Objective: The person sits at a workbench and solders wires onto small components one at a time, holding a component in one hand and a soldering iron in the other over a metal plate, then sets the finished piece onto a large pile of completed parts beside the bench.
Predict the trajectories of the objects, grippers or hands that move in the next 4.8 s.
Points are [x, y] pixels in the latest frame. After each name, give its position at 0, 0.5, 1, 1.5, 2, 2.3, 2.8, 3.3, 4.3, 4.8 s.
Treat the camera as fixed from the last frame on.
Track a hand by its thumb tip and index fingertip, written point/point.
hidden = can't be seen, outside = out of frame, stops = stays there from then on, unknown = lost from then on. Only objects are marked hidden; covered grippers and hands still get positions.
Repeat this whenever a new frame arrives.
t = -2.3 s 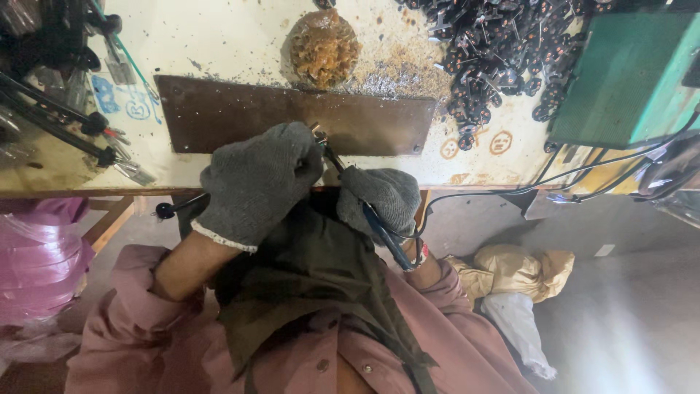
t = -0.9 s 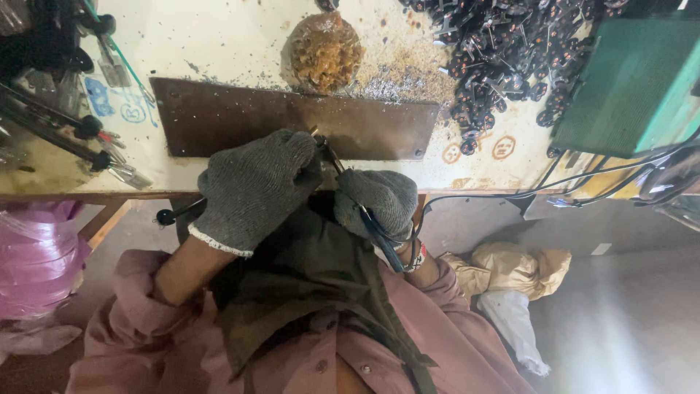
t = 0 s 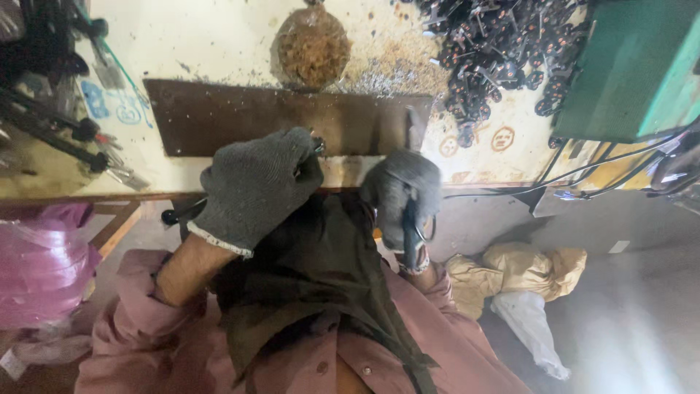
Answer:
soldering iron with blue handle: [410, 202] [359, 201] [382, 190] [387, 185] [395, 185] [408, 194] [396, 181] [365, 183] [365, 181] [374, 210]
black cable with red and green wires and connector: [311, 149] [298, 149] [306, 169] [304, 148] [314, 152] [265, 115] [256, 102] [313, 160] [315, 144] [315, 142]
left hand: [313, 158]/[304, 154] [316, 150]/[298, 150] [308, 180]/[305, 160] [306, 173]/[303, 160] [311, 174]/[311, 161] [283, 131]/[271, 125] [272, 136]/[262, 128] [307, 172]/[306, 161] [309, 149]/[303, 143] [310, 149]/[300, 147]
right hand: [381, 169]/[389, 152] [330, 180]/[340, 169] [354, 175]/[359, 154] [359, 177]/[357, 154] [345, 179]/[349, 163] [364, 167]/[374, 161] [355, 151]/[361, 137] [337, 168]/[348, 144] [325, 157]/[337, 135] [350, 196]/[351, 178]

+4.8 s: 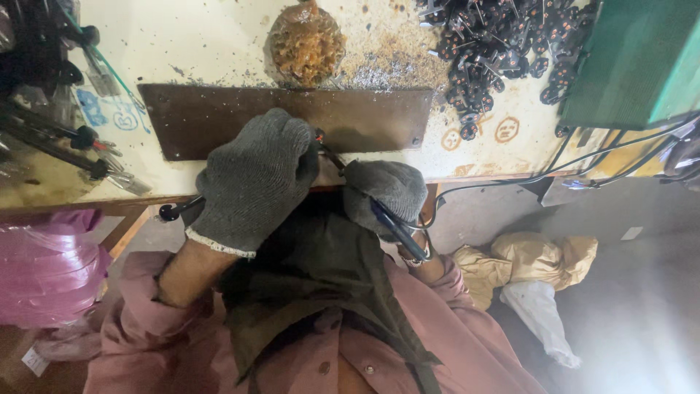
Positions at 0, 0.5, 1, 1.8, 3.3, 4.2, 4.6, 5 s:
soldering iron with blue handle: [377, 206] [377, 201] [374, 200] [371, 207] [425, 120] [427, 160] [420, 141] [386, 164]
black cable with red and green wires and connector: [315, 139] [315, 138] [316, 139] [316, 142] [276, 126] stops
left hand: [310, 146]/[300, 145] [309, 153]/[308, 143] [311, 151]/[312, 139] [311, 162]/[311, 141] [270, 138]/[266, 132] [259, 129]/[256, 131] [264, 131]/[262, 135] [264, 129]/[264, 133]
right hand: [353, 193]/[354, 174] [352, 188]/[353, 170] [353, 193]/[354, 170] [341, 192]/[350, 178] [400, 76]/[410, 71] [401, 118]/[413, 114] [385, 116]/[406, 95] [366, 146]/[369, 124]

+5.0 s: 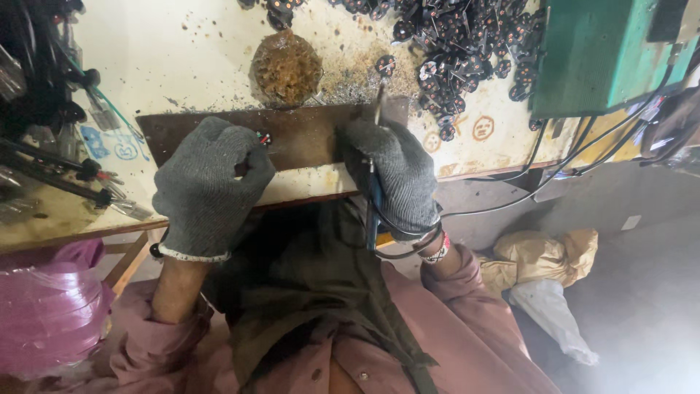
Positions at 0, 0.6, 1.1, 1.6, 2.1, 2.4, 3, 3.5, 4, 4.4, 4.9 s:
soldering iron with blue handle: [373, 170] [394, 183] [382, 173] [393, 168] [380, 161] [389, 173] [351, 202] [372, 185] [377, 190] stops
black cable with red and green wires and connector: [261, 141] [307, 157] [269, 193] hidden hidden hidden hidden hidden hidden hidden hidden
black cable with red and green wires: hidden hidden hidden hidden hidden [71, 247] [295, 188] [292, 178] [296, 188] [307, 174] [300, 194]
left hand: [255, 147]/[255, 151] [299, 165]/[298, 164] [260, 205]/[254, 170] [218, 117]/[213, 100] outside [22, 147]/outside [298, 205]/[280, 197] [282, 191]/[278, 183] [286, 203]/[277, 185] [296, 221]/[295, 186] [291, 212]/[292, 191]
right hand: [353, 155]/[352, 133] [354, 153]/[359, 158] [339, 146]/[361, 135] [353, 144]/[353, 124] [343, 134]/[345, 114] [354, 159]/[353, 128] [362, 174]/[360, 176] [328, 179]/[343, 156] [319, 188]/[326, 165] [314, 191]/[324, 171] [325, 189]/[343, 155]

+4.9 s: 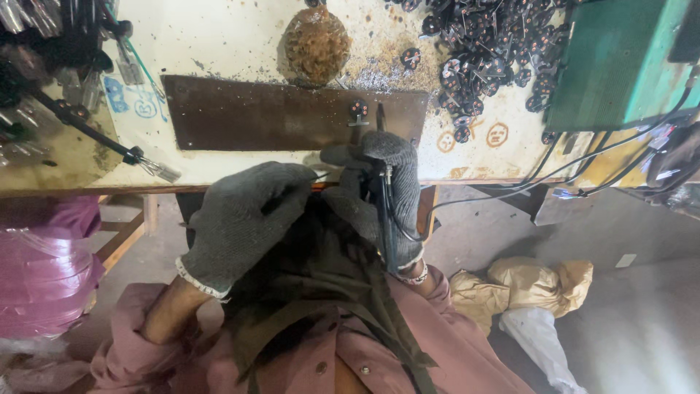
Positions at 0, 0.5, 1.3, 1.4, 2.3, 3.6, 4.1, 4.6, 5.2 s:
soldering iron with blue handle: [386, 188] [389, 185] [373, 166] [359, 165] [366, 204] [368, 202] stops
black cable with red and green wires: [313, 178] [327, 181] [281, 143] [296, 140] [316, 139] stops
small round black connector: [358, 111] [358, 111] [329, 132] [321, 130] stops
left hand: [302, 196]/[305, 175] [320, 184]/[316, 175] [288, 147]/[279, 138] [295, 152]/[289, 139] [320, 148]/[309, 139] [319, 153]/[313, 137] [319, 159]/[308, 144] [322, 150]/[315, 134] [321, 151]/[311, 142]
right hand: [336, 180]/[357, 149] [343, 174]/[376, 150] [336, 144]/[354, 123] [324, 152]/[348, 130] [339, 190]/[345, 175] [341, 182]/[350, 172] [343, 185]/[353, 172] [344, 179]/[354, 165] [342, 186]/[351, 167]

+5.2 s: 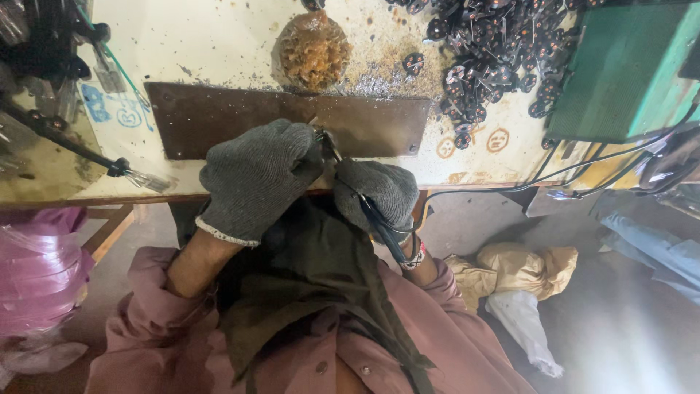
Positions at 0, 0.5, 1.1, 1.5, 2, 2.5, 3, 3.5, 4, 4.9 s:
soldering iron with blue handle: [367, 206] [427, 181] [399, 177] [383, 171] [382, 203] [386, 192] [389, 186] [386, 183] [394, 182] [395, 182]
black cable with red and green wires: [313, 141] [310, 143] [313, 154] [310, 149] [300, 159] [309, 163] [317, 163] [319, 170] [325, 164] [264, 100]
small round black connector: [319, 132] [316, 137] [322, 146] [316, 140] [321, 134] [332, 131] [312, 136] [306, 141] [316, 140] [250, 70]
left hand: [317, 157]/[307, 147] [310, 151]/[307, 145] [312, 155]/[299, 161] [324, 166]/[316, 146] [318, 141]/[303, 147] [321, 182]/[312, 141] [312, 183]/[309, 170] [315, 187]/[314, 176] [321, 177]/[323, 169] [286, 111]/[276, 101]
right hand: [338, 192]/[347, 174] [414, 183]/[415, 157] [390, 162]/[398, 159] [344, 144]/[371, 126] [336, 165]/[350, 152] [340, 179]/[358, 158] [389, 171]/[379, 142] [344, 171]/[352, 151] [356, 172]/[371, 155] [356, 147]/[363, 140]

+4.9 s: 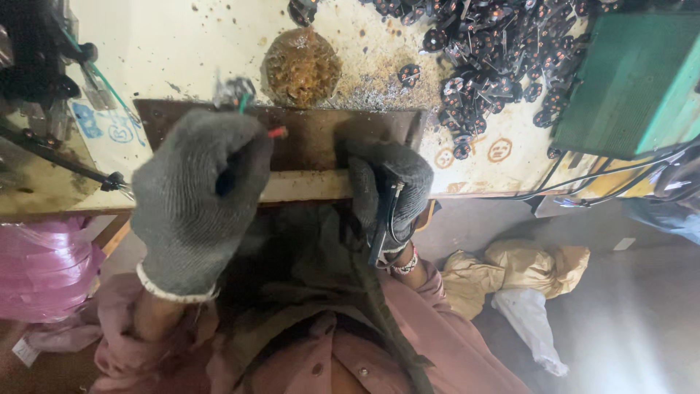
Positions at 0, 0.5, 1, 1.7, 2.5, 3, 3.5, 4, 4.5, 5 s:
soldering iron with blue handle: [390, 195] [356, 193] [356, 188] [359, 185] [362, 214] [367, 205] [354, 221] [359, 214] [359, 218] [398, 203]
black cable with red and green wires: [249, 123] [310, 175] [316, 182] [300, 154] [307, 152] [308, 150] [306, 150] stops
small round black connector: [235, 93] [277, 125] [306, 149] stops
left hand: [273, 132]/[262, 123] [294, 183]/[301, 172] [312, 190]/[310, 174] [301, 155]/[296, 149] [305, 157]/[299, 154] [307, 158]/[297, 158] [309, 167]/[300, 156] [304, 166]/[301, 151] [304, 170]/[299, 155] [301, 161]/[299, 150]
right hand: [352, 158]/[358, 152] [328, 172]/[333, 153] [318, 178]/[337, 148] [314, 161]/[328, 142] [338, 198]/[343, 189] [344, 195]/[347, 173] [328, 199]/[338, 192] [333, 192]/[342, 185] [333, 192]/[339, 186] [371, 189]/[382, 178]

